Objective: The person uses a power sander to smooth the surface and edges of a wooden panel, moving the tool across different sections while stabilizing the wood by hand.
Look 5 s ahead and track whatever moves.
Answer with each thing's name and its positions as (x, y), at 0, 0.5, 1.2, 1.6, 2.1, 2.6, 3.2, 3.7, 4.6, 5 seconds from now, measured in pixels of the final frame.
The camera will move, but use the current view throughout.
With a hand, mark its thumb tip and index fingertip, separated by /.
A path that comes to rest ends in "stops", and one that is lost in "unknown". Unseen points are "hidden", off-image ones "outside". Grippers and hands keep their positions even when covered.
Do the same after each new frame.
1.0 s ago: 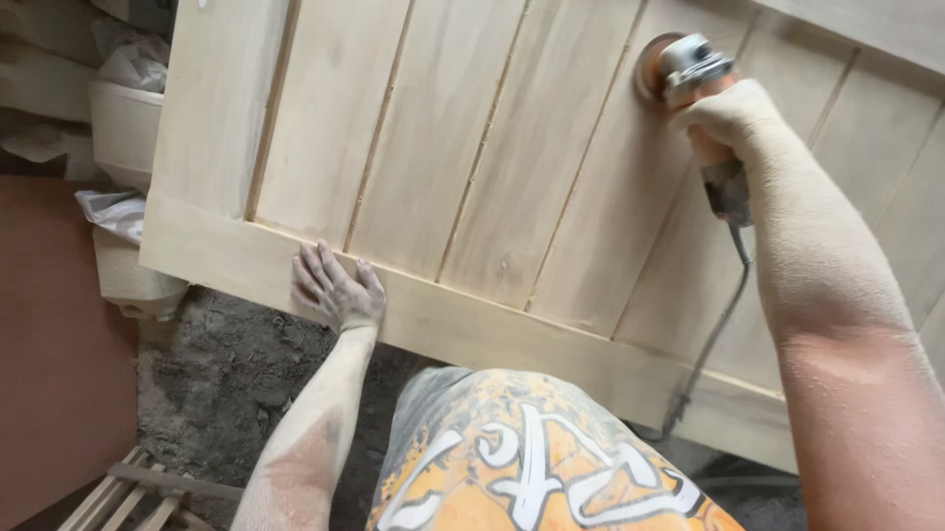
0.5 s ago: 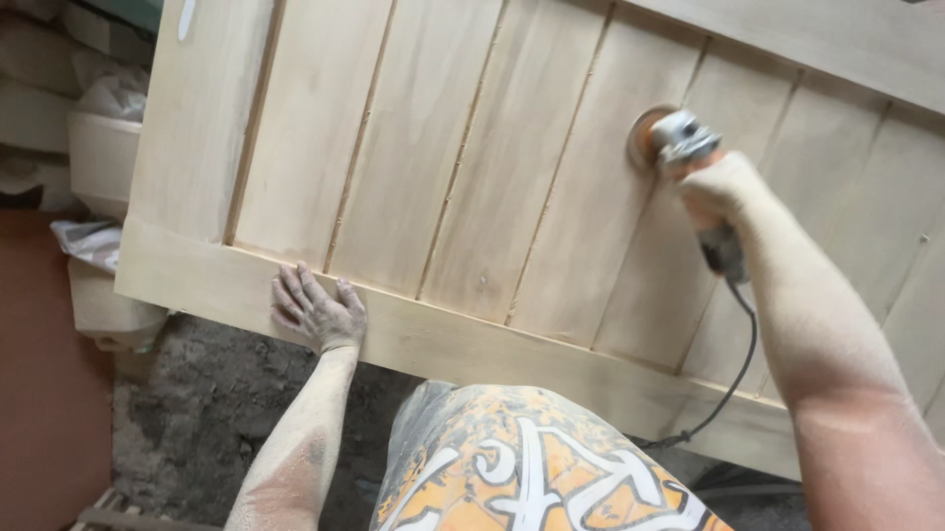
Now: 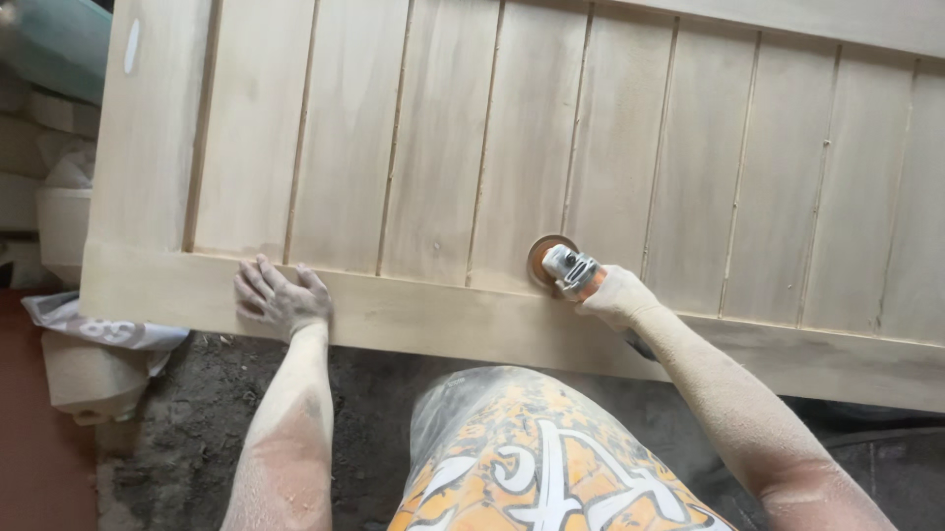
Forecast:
orange corded power sander: (591, 285) (532, 263) (584, 59) (611, 68) (545, 252) (618, 275) (644, 93) (709, 74) (670, 289) (648, 215)
left hand: (302, 264)/(257, 255) (302, 273)/(257, 266) (306, 263)/(267, 258) (298, 268)/(263, 262) (433, 301)/(396, 294) (448, 300)/(413, 292) stops
right hand: (577, 302)/(590, 287) (535, 286)/(537, 266) (567, 79)/(570, 59) (594, 87)/(592, 68) (567, 276)/(564, 258) (627, 292)/(627, 273) (628, 108)/(639, 93) (681, 89)/(686, 77) (672, 315)/(670, 292) (647, 237)/(650, 223)

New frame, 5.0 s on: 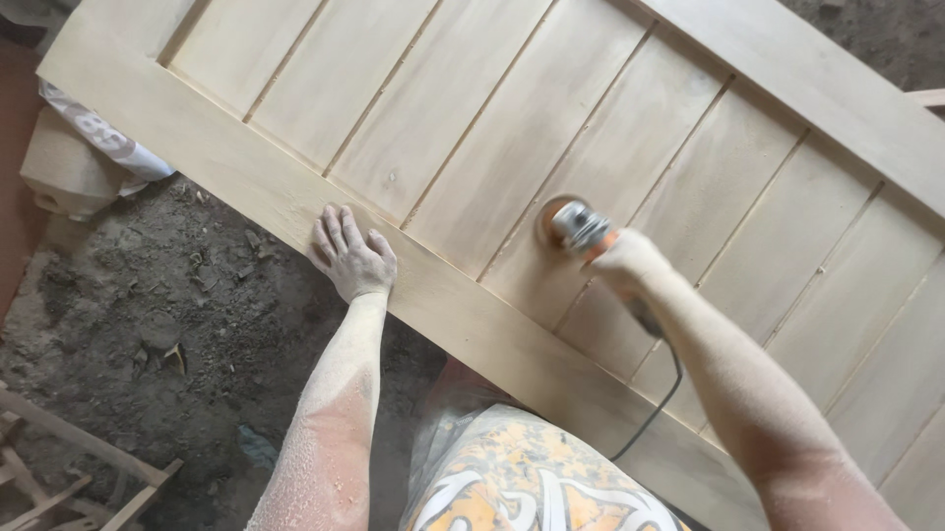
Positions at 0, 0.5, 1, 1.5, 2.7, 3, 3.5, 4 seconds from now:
orange corded power sander: (601, 251) (671, 226) (615, 307) (648, 273) (534, 303) (528, 257) (843, 366) (632, 320)
left hand: (374, 236)/(343, 211) (375, 237)/(344, 212) (374, 236)/(345, 211) (376, 234)/(343, 210) (379, 237)/(347, 212) (382, 239)/(351, 217) (447, 437)/(446, 431) (311, 365)/(317, 372)
right hand: (588, 270)/(600, 260) (649, 227)/(666, 225) (606, 329)/(617, 310) (625, 280)/(639, 281) (522, 324)/(534, 306) (506, 266)/(514, 251) (917, 340)/(857, 315) (625, 330)/(634, 307)

